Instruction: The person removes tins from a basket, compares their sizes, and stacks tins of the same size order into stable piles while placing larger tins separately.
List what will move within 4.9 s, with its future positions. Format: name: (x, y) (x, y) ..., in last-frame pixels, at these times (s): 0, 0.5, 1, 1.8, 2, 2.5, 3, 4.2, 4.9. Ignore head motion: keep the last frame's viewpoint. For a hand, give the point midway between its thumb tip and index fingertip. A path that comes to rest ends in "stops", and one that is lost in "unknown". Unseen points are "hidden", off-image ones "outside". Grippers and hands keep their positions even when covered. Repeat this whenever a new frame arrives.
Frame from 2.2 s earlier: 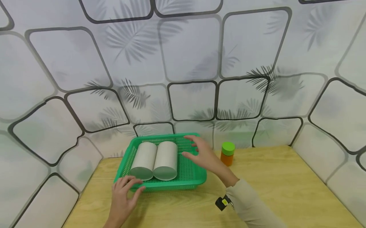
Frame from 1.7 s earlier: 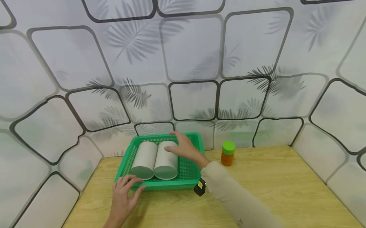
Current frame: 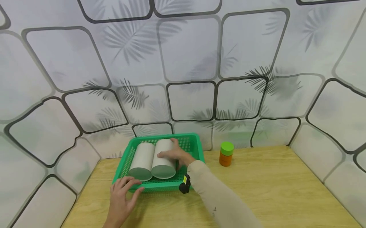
white cylindrical tin: (164, 159) (169, 150) (180, 143) (213, 147) (222, 146) (243, 142) (263, 141) (255, 152) (253, 151)
right hand: (165, 147) (170, 138) (182, 131) (224, 139) (235, 138) (260, 134) (278, 137) (255, 150) (254, 150)

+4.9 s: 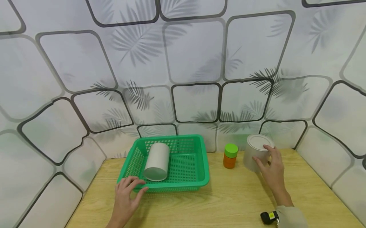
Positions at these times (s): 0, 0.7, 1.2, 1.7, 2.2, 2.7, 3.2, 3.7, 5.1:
right hand: (259, 152) (264, 146) (246, 149) (220, 151) (198, 149) (182, 149) (170, 145) (165, 144) (161, 152)

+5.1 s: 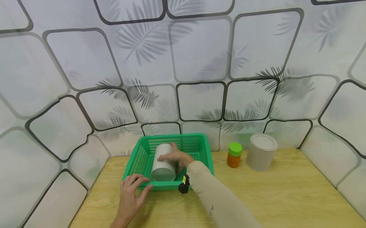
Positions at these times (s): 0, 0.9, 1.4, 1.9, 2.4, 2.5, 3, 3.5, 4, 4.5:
white cylindrical tin: (164, 163) (167, 158) (171, 151) (181, 145) (187, 143) (190, 144) (205, 151) (219, 160) (237, 167) (255, 176)
right hand: (165, 150) (171, 144) (177, 138) (188, 131) (197, 130) (201, 131) (213, 137) (228, 145) (244, 156) (261, 166)

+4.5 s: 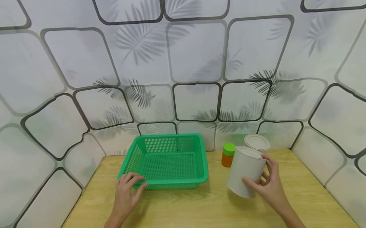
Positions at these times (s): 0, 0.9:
white cylindrical tin: (246, 172) (264, 178)
right hand: (253, 165) (267, 173)

